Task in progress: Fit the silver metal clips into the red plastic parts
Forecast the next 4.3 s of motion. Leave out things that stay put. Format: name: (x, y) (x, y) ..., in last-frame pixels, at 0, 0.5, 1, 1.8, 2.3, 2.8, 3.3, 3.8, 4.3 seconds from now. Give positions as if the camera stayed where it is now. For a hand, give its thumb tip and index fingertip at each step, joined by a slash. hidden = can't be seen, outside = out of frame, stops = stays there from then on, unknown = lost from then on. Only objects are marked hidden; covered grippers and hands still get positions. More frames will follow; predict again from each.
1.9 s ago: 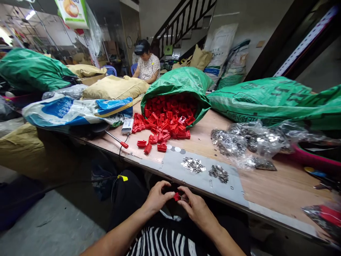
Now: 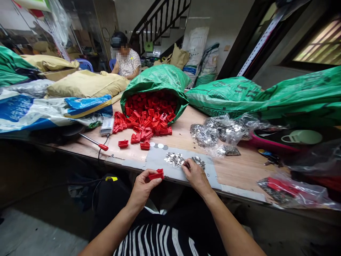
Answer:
red plastic part: (156, 176) (162, 178) (165, 180) (166, 181) (168, 183) (169, 186) (166, 182) (164, 178) (165, 178)
small yellow-handled screwdriver: (184, 165) (186, 166) (177, 173) (180, 174) (179, 175) (191, 172) (191, 162) (192, 164) (184, 172)
small silver metal clip: hidden (183, 164) (168, 173) (171, 177) hidden hidden hidden hidden hidden
small silver metal clip: hidden hidden hidden hidden hidden hidden hidden (185, 168) (175, 178)
left hand: (162, 178)/(159, 175) (165, 183)/(161, 173) (167, 181)/(168, 176) (171, 184)/(168, 178) (174, 187)/(170, 180) (173, 190)/(170, 180) (170, 187)/(167, 177) (169, 182)/(166, 172) (169, 183)/(166, 173)
right hand: (184, 166)/(184, 167) (183, 165)/(181, 164) (170, 174)/(169, 175) (173, 176)/(174, 178) (174, 178)/(174, 179) (185, 171)/(183, 171) (191, 163)/(189, 164) (185, 167)/(183, 163) (176, 174)/(179, 177)

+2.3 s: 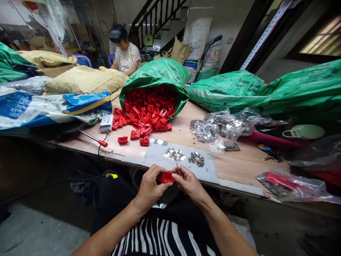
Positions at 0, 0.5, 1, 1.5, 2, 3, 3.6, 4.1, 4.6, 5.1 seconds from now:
red plastic part: (166, 177) (167, 180) (164, 177) (163, 173) (163, 173) (164, 178) (167, 180) (157, 163) stops
small yellow-handled screwdriver: (178, 169) (190, 166) (190, 158) (191, 159) (183, 166) (178, 177) (180, 173) (173, 165) (165, 167) (165, 167)
small silver metal clip: hidden hidden hidden (184, 163) (174, 172) (169, 174) hidden hidden hidden hidden
left hand: (173, 181)/(169, 174) (172, 184)/(169, 175) (168, 182)/(166, 172) (168, 177)/(165, 167) (168, 177)/(164, 168) (167, 179)/(168, 172) (170, 182)/(170, 174) (158, 166)/(162, 159) stops
right hand: (173, 172)/(173, 174) (184, 166)/(182, 166) (190, 158)/(188, 159) (184, 162)/(182, 158) (175, 169)/(177, 171) (173, 175)/(168, 175) (171, 175)/(176, 175) (172, 167)/(168, 163) (167, 167)/(164, 167) (168, 168)/(165, 168)

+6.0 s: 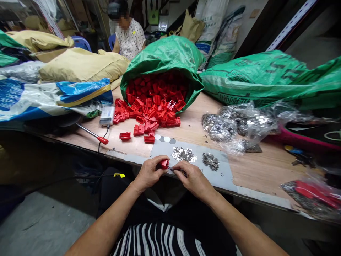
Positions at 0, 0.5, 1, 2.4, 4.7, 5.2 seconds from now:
red plastic part: (165, 164) (164, 165) (164, 164) (168, 178) hidden hidden
small yellow-handled screwdriver: (173, 170) (171, 170) (173, 170) (180, 177) (166, 189) (161, 139)
left hand: (166, 169)/(170, 160) (166, 169)/(170, 160) (165, 170)/(169, 161) (164, 170)/(167, 171) unknown
right hand: (176, 170)/(173, 171) (175, 170)/(171, 172) (175, 170)/(171, 169) (177, 182)/(169, 170) (165, 195)/(159, 188) (157, 146)/(155, 130)

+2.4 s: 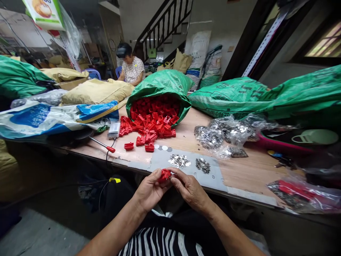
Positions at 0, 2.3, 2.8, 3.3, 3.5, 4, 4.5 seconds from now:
red plastic part: (150, 148) (150, 148) (150, 148) (149, 150) (148, 153) (147, 158) (147, 158)
small yellow-handled screwdriver: (174, 175) (165, 190) (159, 147) hidden hidden hidden hidden
right hand: (172, 178)/(166, 169) (164, 195)/(159, 190) (156, 154)/(154, 140) (146, 148)/(150, 134) (146, 151)/(147, 137) (163, 139)/(164, 128) (164, 137)/(166, 127)

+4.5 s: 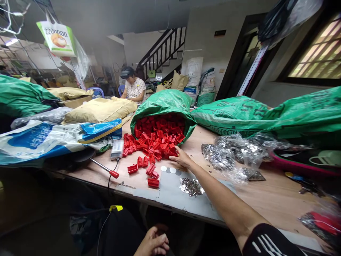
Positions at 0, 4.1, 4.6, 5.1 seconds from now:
handful of red plastic parts: (169, 151) (163, 160) (161, 167) (161, 167)
right hand: (170, 157)/(171, 146) (163, 156)/(157, 147) (170, 159)/(164, 146) (210, 190)/(208, 184)

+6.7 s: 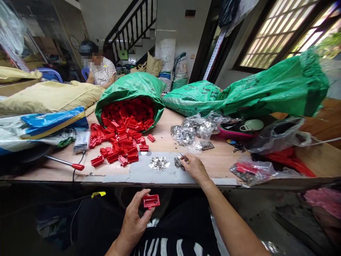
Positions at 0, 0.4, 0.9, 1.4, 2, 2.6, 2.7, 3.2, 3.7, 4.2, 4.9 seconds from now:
red plastic part: (151, 201) (150, 202) (151, 202) (150, 199) (145, 188) (148, 195) (149, 195) (149, 197) (151, 199) (150, 198) (153, 196)
small yellow-handled screwdriver: (183, 157) (184, 156) (179, 172) (178, 173) (180, 170) (166, 177) (164, 179) (160, 187) (161, 190) (166, 183) (164, 184)
small silver metal clip: hidden hidden (176, 172) (175, 174) (173, 171) (154, 182) (152, 182) (152, 188) hidden hidden hidden
left hand: (150, 207)/(149, 191) (150, 207)/(150, 192) (152, 206)/(146, 193) (149, 199)/(148, 185) (141, 188)/(143, 173) (144, 188)/(150, 182) (145, 189)/(150, 185) (147, 189)/(151, 188) (148, 190)/(153, 189) (148, 190)/(151, 188) (149, 189)/(156, 186)
right hand: (182, 160)/(181, 161) (183, 158)/(183, 160) (180, 172)/(177, 173) (177, 173)/(175, 172) (174, 171)/(174, 171) (156, 180)/(158, 181) (154, 182)/(155, 183) (155, 188)/(153, 192) (156, 190)/(153, 194) (158, 187)/(156, 190) (157, 190)/(163, 190)

